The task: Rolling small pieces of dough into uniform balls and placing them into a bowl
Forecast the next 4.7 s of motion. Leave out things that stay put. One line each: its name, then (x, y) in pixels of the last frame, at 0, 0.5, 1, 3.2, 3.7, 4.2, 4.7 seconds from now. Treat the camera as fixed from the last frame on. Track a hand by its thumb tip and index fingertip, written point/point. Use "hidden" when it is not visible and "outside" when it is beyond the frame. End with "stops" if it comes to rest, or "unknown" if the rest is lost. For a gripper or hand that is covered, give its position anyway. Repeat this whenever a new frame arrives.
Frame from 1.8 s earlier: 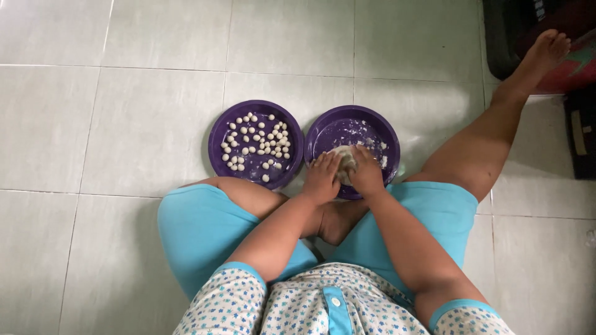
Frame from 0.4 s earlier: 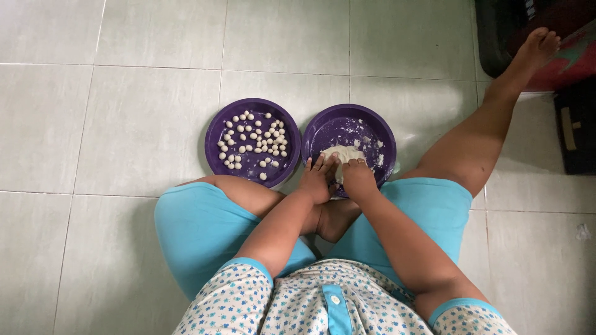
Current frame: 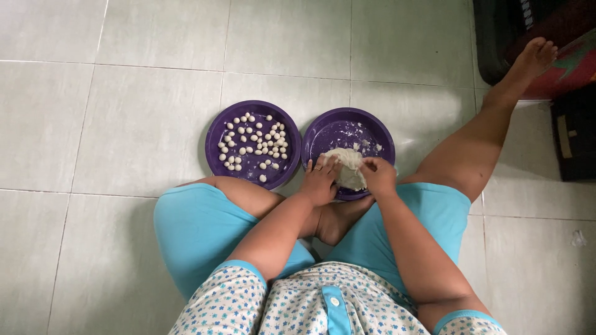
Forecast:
small piece of dough: (362, 165) (346, 163) (339, 165) hidden hidden hidden hidden
left hand: (336, 186)/(341, 163) (348, 171)/(344, 159) (337, 158)/(339, 162) (326, 162)/(340, 136) (326, 157)/(348, 143) (323, 157)/(332, 137) (338, 162)/(344, 139)
right hand: (360, 166)/(363, 163) (352, 164)/(352, 157) (339, 173)/(343, 161) (358, 152)/(352, 127) (365, 144)/(358, 117) (363, 155)/(359, 128) (375, 150)/(372, 128)

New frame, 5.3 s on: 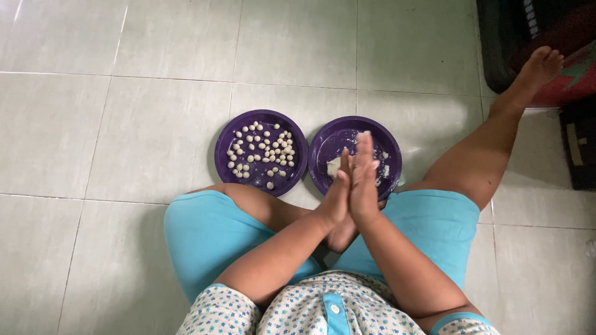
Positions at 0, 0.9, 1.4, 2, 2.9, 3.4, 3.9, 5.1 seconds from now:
left hand: (343, 169)/(348, 144) (331, 163)/(340, 136) (327, 167)/(339, 138) (336, 178)/(350, 139) (337, 180)/(342, 155) (320, 177)/(330, 152) (331, 185)/(341, 156) (309, 166)/(315, 143)
right hand: (382, 159)/(376, 135) (368, 155)/(363, 131) (371, 155)/(363, 132) (350, 168)/(346, 143) (363, 173)/(355, 153) (359, 176)/(349, 158) (374, 179)/(362, 156) (339, 182)/(327, 162)

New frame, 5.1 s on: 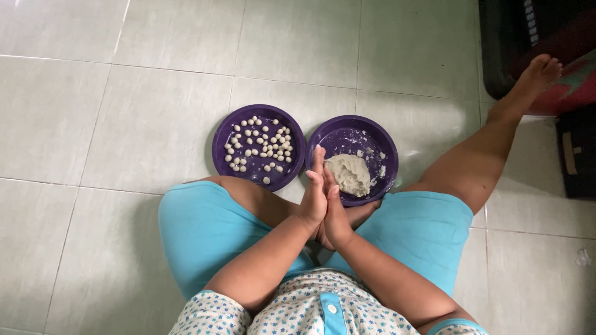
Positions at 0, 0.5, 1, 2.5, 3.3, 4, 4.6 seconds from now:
left hand: (311, 169)/(318, 146) (310, 172)/(321, 149) (321, 175)/(328, 150) (330, 179)/(338, 154) (321, 173)/(328, 152) (333, 185)/(340, 163) (331, 179)/(335, 162)

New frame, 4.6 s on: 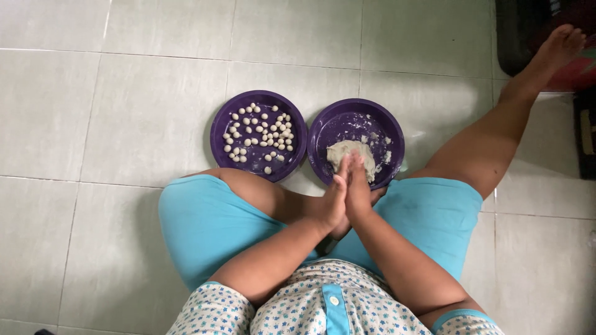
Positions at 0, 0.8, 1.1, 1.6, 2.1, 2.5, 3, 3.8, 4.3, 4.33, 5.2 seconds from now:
purple plate with dough balls: (259, 137) (259, 137) (259, 137) (259, 141) (273, 145) stops
purple plate with dough lump and crumbs: (356, 145) (356, 145) (356, 145) (359, 147) (371, 147) stops
large lump of dough: (352, 160) (352, 160) (352, 160) (356, 162) (373, 159) stops
left hand: (333, 168)/(336, 150) (323, 170)/(310, 160) (322, 163)/(304, 157) (328, 165)/(307, 151) (338, 182)/(331, 158) (338, 182)/(337, 158) (331, 192)/(335, 169) (346, 190)/(347, 163) stops
right hand: (357, 161)/(353, 149) (338, 147)/(318, 149) (309, 148)/(305, 143) (337, 184)/(337, 177) (354, 172)/(356, 165) (343, 155)/(347, 153) (357, 156)/(355, 152) (363, 157)/(362, 155) (356, 154)/(356, 151) (355, 157)/(356, 153) (356, 168)/(352, 170)

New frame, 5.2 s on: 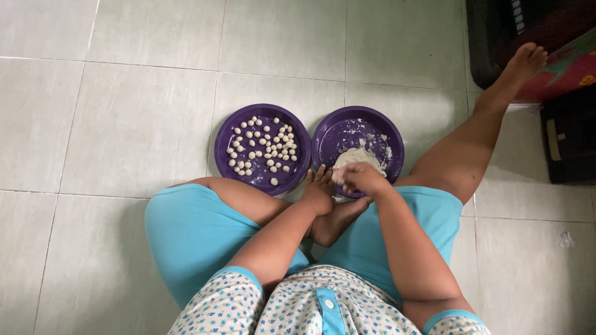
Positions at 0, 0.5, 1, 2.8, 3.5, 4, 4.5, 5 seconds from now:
small piece of dough: (339, 175) (324, 184) (320, 179) hidden hidden hidden hidden hidden
left hand: (333, 199)/(335, 174) (314, 145)/(343, 146) (295, 140)/(336, 133) (324, 170)/(351, 153) (301, 164)/(326, 133) unknown
right hand: (344, 174)/(341, 176) (326, 182)/(330, 178) (317, 186)/(325, 168) (378, 152)/(367, 120) (374, 170)/(357, 132) (347, 168)/(342, 139) (364, 161)/(358, 137) (366, 163)/(361, 140)

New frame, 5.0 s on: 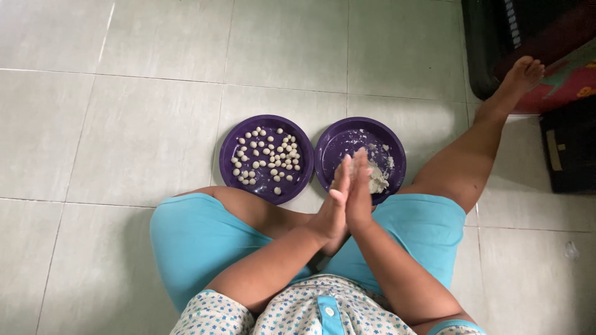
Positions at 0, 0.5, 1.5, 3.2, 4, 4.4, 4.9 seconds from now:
left hand: (336, 190)/(349, 155) (333, 193)/(340, 162) (330, 196)/(338, 163) (292, 168)/(301, 150) (320, 192)/(326, 160) (300, 171)/(304, 152) (308, 168)/(296, 152)
right hand: (371, 174)/(366, 151) (363, 171)/(371, 157) (358, 173)/(353, 151) (333, 185)/(322, 165) (351, 166)/(348, 147) (337, 175)/(323, 156) (333, 179)/(317, 159)

